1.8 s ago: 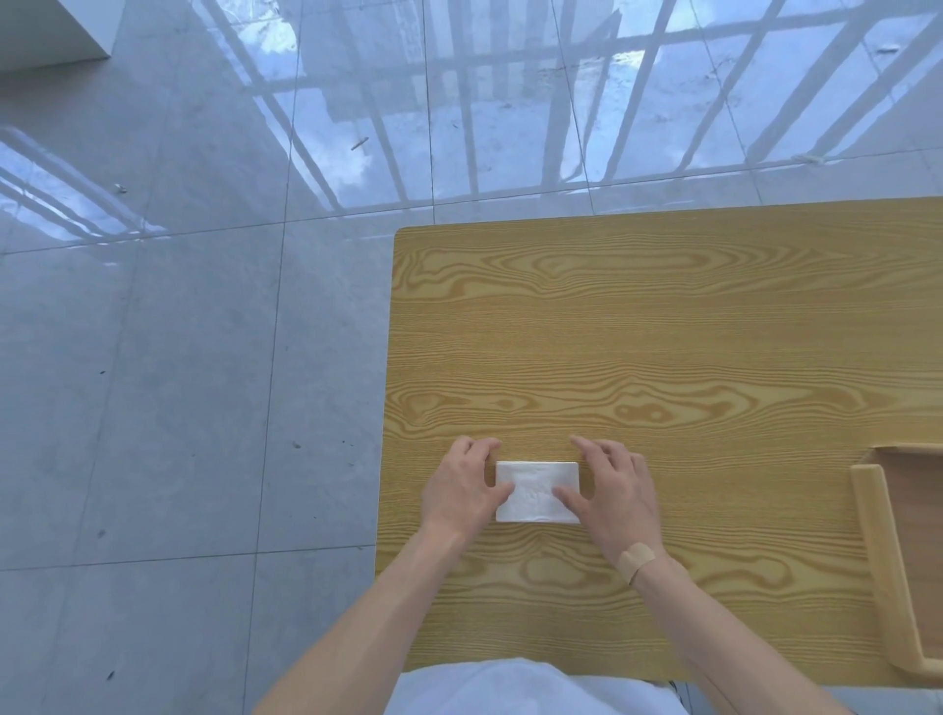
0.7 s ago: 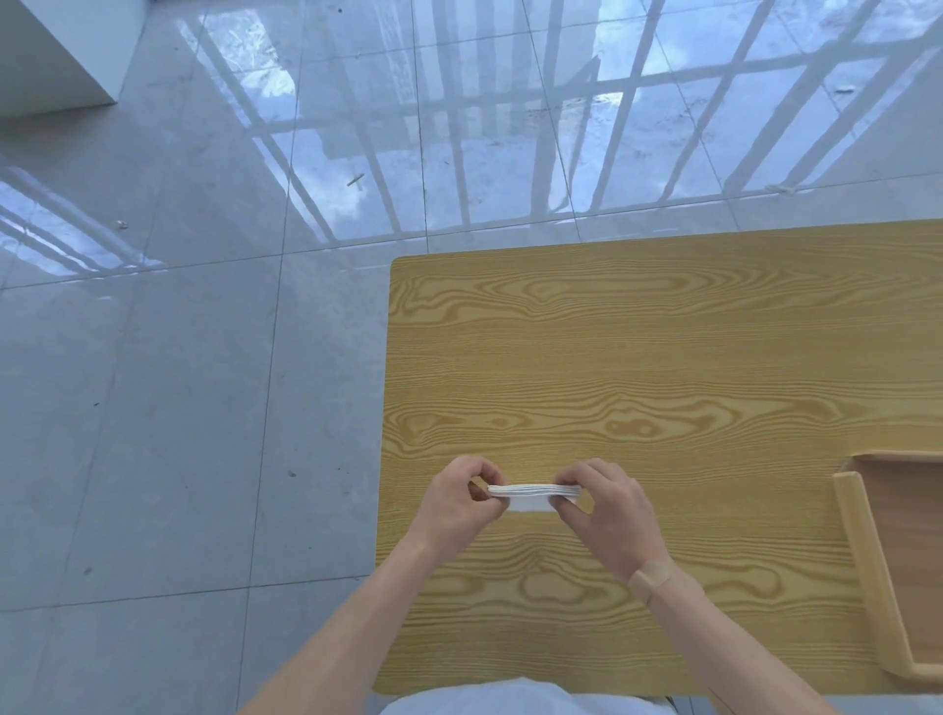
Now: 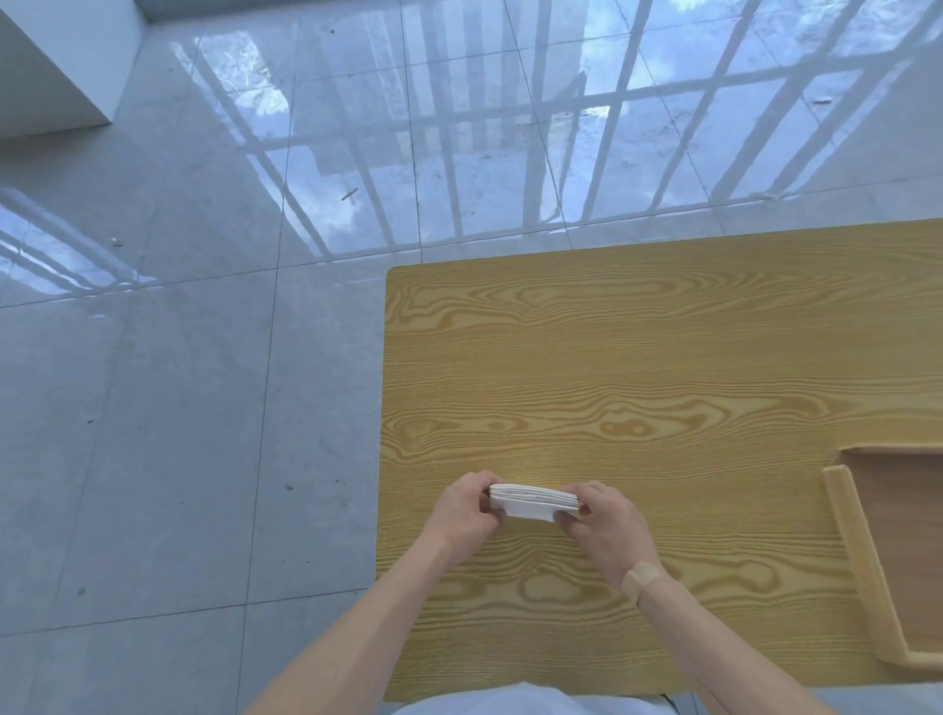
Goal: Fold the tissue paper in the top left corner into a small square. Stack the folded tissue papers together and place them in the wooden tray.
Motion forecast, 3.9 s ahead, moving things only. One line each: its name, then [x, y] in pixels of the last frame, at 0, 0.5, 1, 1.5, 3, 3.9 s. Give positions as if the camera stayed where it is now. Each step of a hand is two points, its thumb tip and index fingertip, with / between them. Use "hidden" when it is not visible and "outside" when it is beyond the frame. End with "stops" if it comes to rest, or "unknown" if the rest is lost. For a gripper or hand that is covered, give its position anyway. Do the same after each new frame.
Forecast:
stack of folded white tissues: [532, 503] [550, 452] [672, 468] outside outside outside
left hand: [498, 511]/[509, 495] [506, 467]/[519, 453] [617, 456]/[626, 456] [892, 629]/[902, 635] outside outside
right hand: [556, 515]/[553, 500] [581, 462]/[579, 453] [719, 492]/[719, 481] outside outside outside

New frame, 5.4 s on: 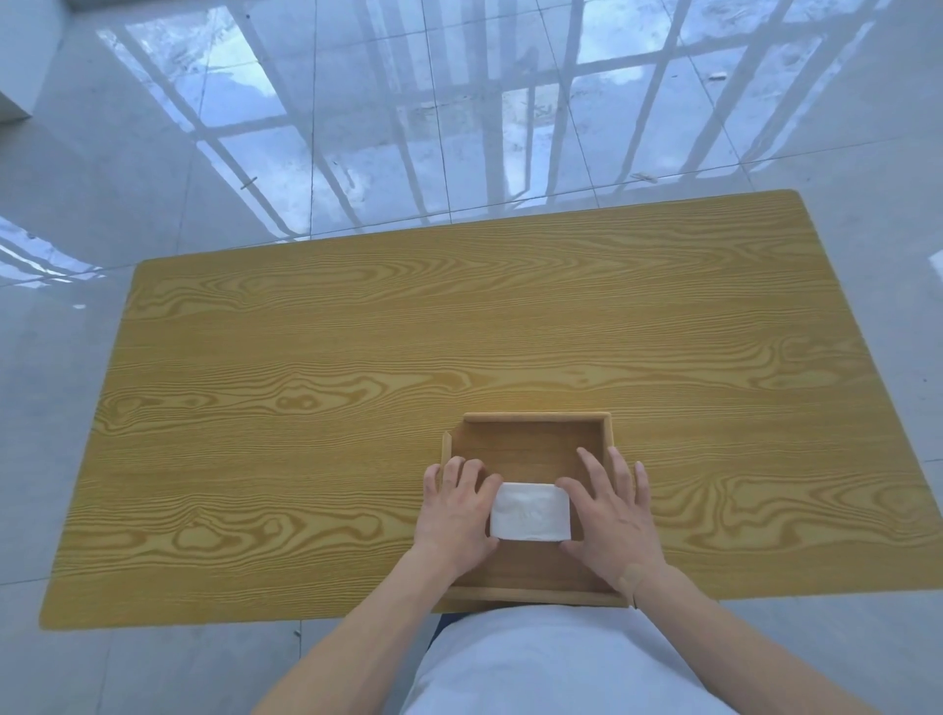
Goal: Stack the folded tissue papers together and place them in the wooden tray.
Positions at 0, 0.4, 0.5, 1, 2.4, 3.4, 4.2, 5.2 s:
stack of folded white tissues: [530, 512] [530, 535] stops
left hand: [492, 537]/[495, 482] [490, 561]/[493, 500] [490, 563]/[492, 499] [493, 564]/[490, 499] [489, 562]/[489, 500] [497, 564]/[496, 495] [447, 524]/[438, 502] [487, 569]/[485, 504]
right hand: [568, 550]/[564, 493] [567, 580]/[566, 515] [566, 580]/[562, 511] [565, 572]/[561, 503] [562, 576]/[561, 512] [557, 575]/[560, 502] [610, 537]/[615, 498] [560, 577]/[556, 508]

